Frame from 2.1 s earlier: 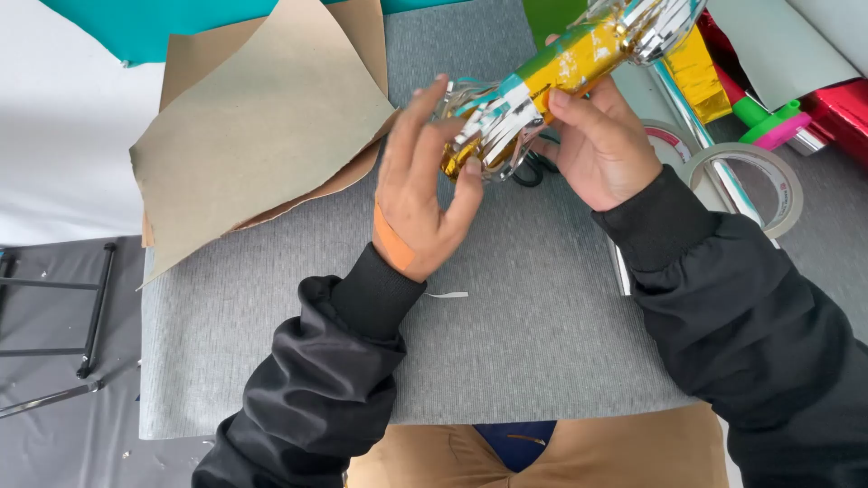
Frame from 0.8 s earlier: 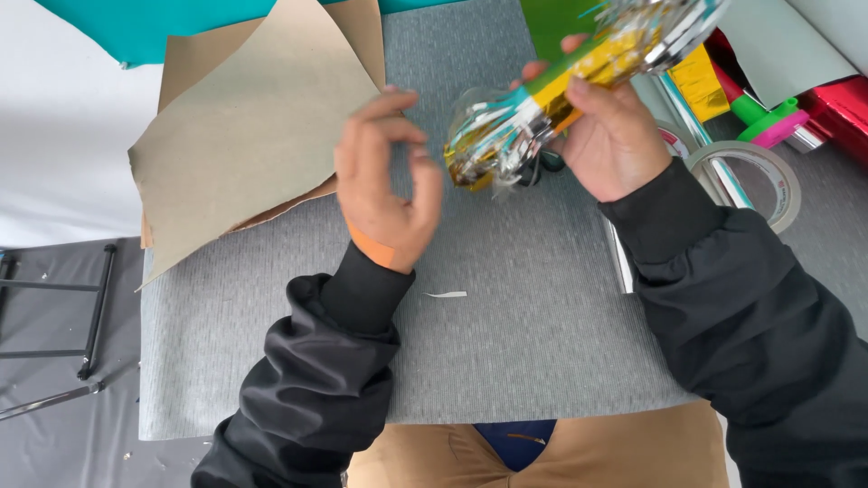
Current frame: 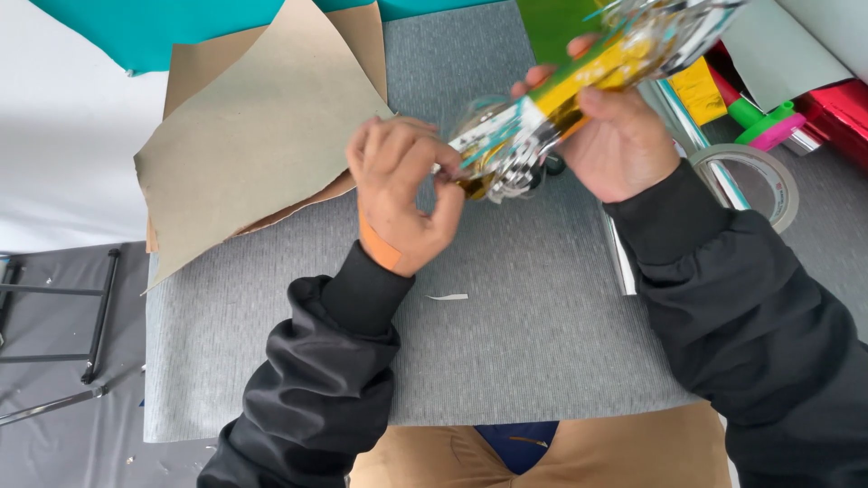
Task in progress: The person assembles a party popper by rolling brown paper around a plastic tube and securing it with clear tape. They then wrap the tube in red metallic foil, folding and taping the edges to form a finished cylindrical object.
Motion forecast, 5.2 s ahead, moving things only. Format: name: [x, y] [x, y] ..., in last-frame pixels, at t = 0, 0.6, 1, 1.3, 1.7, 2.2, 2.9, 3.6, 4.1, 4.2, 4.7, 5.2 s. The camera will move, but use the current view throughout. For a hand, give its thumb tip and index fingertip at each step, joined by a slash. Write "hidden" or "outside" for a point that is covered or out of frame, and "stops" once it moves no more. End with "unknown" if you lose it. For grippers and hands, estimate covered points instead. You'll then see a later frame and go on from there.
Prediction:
gold foil party horn with silver fringe: [586, 81] [597, 86] [616, 81] [604, 104] [610, 102] [601, 110] [629, 96] [616, 109] [640, 103] [631, 110] [570, 73] [557, 82]
left hand: [438, 179]/[450, 180] [480, 181]/[473, 191] [446, 153]/[455, 145] [496, 190]/[494, 158] [391, 145]/[411, 125] [463, 182]/[468, 162] [488, 180]/[494, 187] [505, 193]/[520, 170] [485, 176]/[507, 140] [517, 237]/[533, 163] [532, 209]/[461, 117] [463, 184]/[468, 174]
right hand: [580, 98]/[573, 55] [583, 106]/[576, 62] [614, 109]/[594, 57] [602, 139]/[571, 94] [622, 138]/[585, 92] [602, 150]/[569, 109] [636, 128]/[600, 82] [630, 147]/[586, 107] [658, 141]/[615, 90] [640, 150]/[601, 102] [571, 87]/[530, 63] [560, 106]/[517, 68]

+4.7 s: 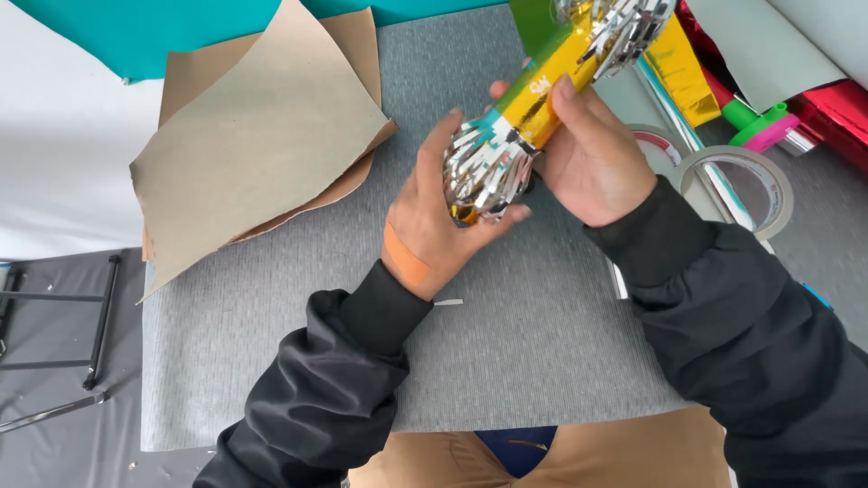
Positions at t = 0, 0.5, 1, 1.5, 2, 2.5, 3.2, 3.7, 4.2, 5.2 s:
gold foil party horn with silver fringe: [559, 79] [546, 87] [599, 11] outside outside [472, 4] stops
light brown paper sheet: [258, 146] [258, 146] [258, 146] [258, 146] [258, 146] [258, 146] [252, 151] [269, 87] [474, 277] [468, 253]
red plastic tube with green and pink cap: [734, 107] [734, 107] [734, 107] [734, 107] [734, 107] [731, 114] [762, 73] outside [536, 357] [487, 376]
left hand: [524, 213]/[453, 122] [456, 188]/[460, 179] [449, 194]/[452, 183] [483, 217]/[480, 213] [484, 216]/[483, 211] [471, 215]/[487, 194] [357, 195]/[348, 164] [311, 135]/[329, 89] [534, 422]/[542, 389] [562, 398]/[561, 368]
right hand: [561, 92]/[521, 68] [550, 111]/[509, 72] [627, 11]/[563, 5] outside outside/[465, 10] [760, 136]/[784, 113] [801, 76]/[841, 97] outside [664, 415]/[649, 372] [611, 413]/[613, 412]

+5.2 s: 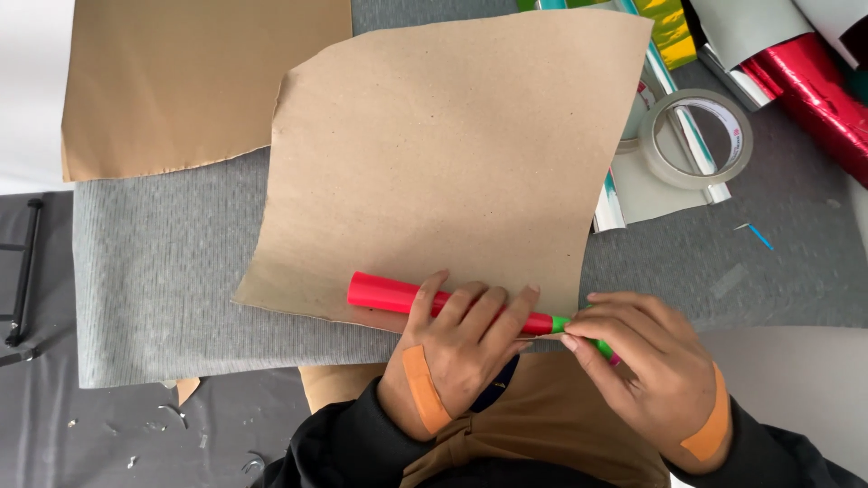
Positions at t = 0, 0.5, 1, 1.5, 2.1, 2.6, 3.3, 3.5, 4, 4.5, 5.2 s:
light brown paper sheet: [441, 176] [431, 188] [433, 178] [435, 163] [424, 175] [438, 175] [440, 169] [437, 170] [428, 166] [414, 157] [392, 164]
red plastic tube with green and pink cap: [454, 304] [434, 310] [429, 297] [422, 282] [405, 279] [383, 230] [601, 314] [609, 307] [619, 313] [638, 294] [634, 305]
left hand: [527, 321]/[528, 290] [556, 311]/[576, 306] [538, 300]/[554, 289] [541, 292]/[538, 276] [547, 279]/[528, 295] [583, 299]/[562, 283] [565, 287]/[558, 284] [586, 293]/[569, 275] [587, 265]/[566, 276] [612, 272]/[573, 255] [601, 279]/[571, 257]
right hand: [572, 332]/[574, 332] [597, 308]/[586, 306] [584, 322]/[598, 297] [580, 285]/[579, 262] [571, 297]/[599, 283] [596, 294]/[591, 305] [585, 290]/[588, 290] [593, 290]/[595, 295] [602, 294]/[607, 275] [608, 273]/[633, 281] [600, 300]/[603, 293]

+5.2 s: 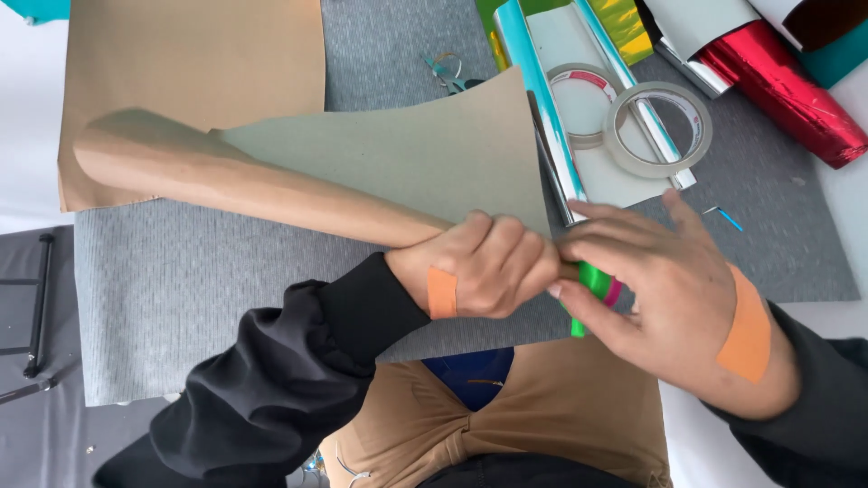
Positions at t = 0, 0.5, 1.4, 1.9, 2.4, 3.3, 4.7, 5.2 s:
light brown paper sheet: [353, 169] [314, 140] [371, 13] [346, 68] [323, 74] [412, 76] [527, 86] [516, 101]
red plastic tube with green and pink cap: [594, 287] [599, 291] [641, 128] [589, 165] [548, 193] [546, 218] [521, 280] [533, 322]
left hand: [553, 264]/[527, 245] [567, 223]/[550, 232] [475, 177]/[465, 185] [484, 127]/[494, 136] [492, 141]/[459, 133] [493, 169]/[495, 152] [518, 201]/[509, 195] [500, 234]/[520, 229]
right hand: [560, 285]/[565, 278] [588, 251]/[572, 216] [598, 97]/[619, 77] [495, 161]/[511, 148] [517, 169]/[528, 172] [501, 214]/[535, 224] [514, 249]/[511, 258] [532, 280]/[505, 274]

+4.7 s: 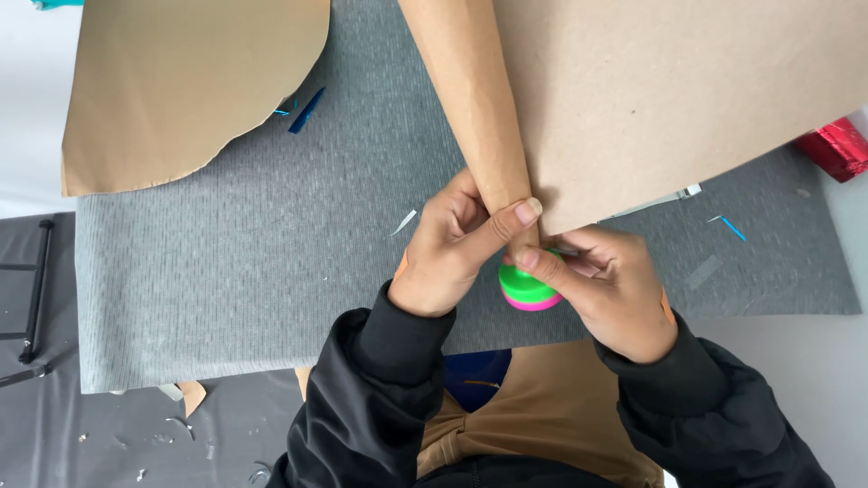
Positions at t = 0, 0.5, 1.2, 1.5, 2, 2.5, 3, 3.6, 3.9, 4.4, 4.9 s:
light brown paper sheet: [542, 95] [531, 110] [531, 93] [503, 108] [490, 100] [527, 94] [482, 100] [435, 109] [439, 120] [450, 132] [429, 88]
red plastic tube with green and pink cap: [529, 287] [540, 330] [525, 282] [522, 310] [544, 346] [521, 306] [522, 339] [513, 381] [515, 417] [552, 454] [530, 332]
left hand: [530, 209]/[521, 202] [511, 241]/[530, 237] [540, 201]/[534, 193] [543, 229]/[521, 272] [515, 232]/[536, 273] [550, 215]/[570, 211] [504, 203]/[535, 218] [418, 158]/[491, 176] [437, 204]/[485, 207] [458, 248]/[494, 266] [506, 117]/[485, 171]
right hand: [522, 256]/[519, 265] [540, 287]/[512, 280] [530, 238]/[516, 233] [529, 259]/[514, 270] [549, 285]/[512, 302] [533, 252]/[510, 256] [528, 269]/[484, 279] [513, 307]/[471, 323] [515, 331]/[480, 363] [536, 389]/[516, 414] [517, 274]/[496, 288]

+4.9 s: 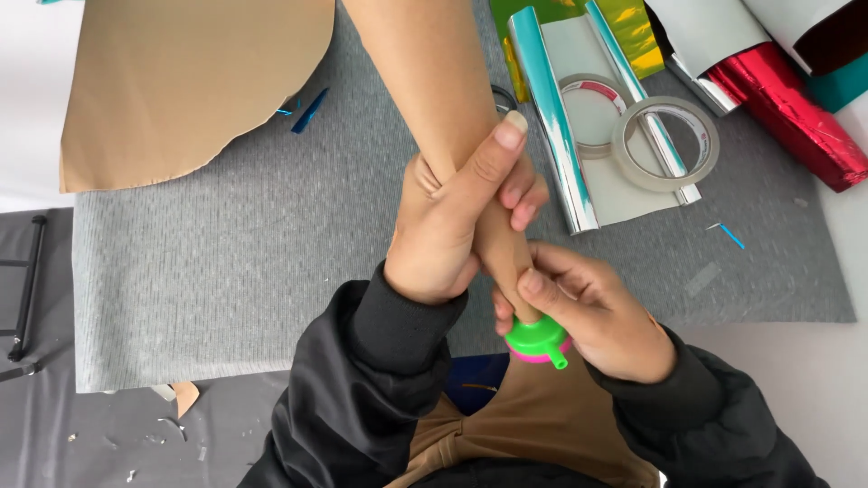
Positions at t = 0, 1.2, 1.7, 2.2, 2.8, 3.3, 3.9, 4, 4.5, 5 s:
light brown paper sheet: [441, 95] [426, 18] [365, 17] [428, 38] [378, 16] [394, 27] [384, 37] [384, 37] [390, 44] [389, 54]
red plastic tube with green and pink cap: [537, 339] [494, 254] [478, 223] [452, 265] [422, 230] [432, 255] [439, 251] [438, 249] [447, 257] [452, 262]
clear tape roll: [666, 142] [666, 142] [666, 142] [682, 123] [459, 61] [461, 101] [455, 95] [454, 94] [463, 98] [459, 101]
left hand: [520, 126]/[497, 178] [515, 55]/[469, 112] [435, 31]/[410, 70] [484, 78]/[454, 101] [430, 46]/[452, 50] [437, 51]/[472, 67] [432, 44]/[460, 55] [432, 45]/[463, 58] [434, 49]/[462, 61] [431, 57]/[462, 65]
right hand: [524, 280]/[501, 293] [482, 244]/[457, 222] [577, 189]/[555, 147] [664, 149]/[685, 145] [482, 139]/[473, 125] [475, 169]/[456, 130] [476, 160]/[455, 132] [476, 157]/[455, 132] [488, 156]/[463, 129] [481, 154]/[456, 126]

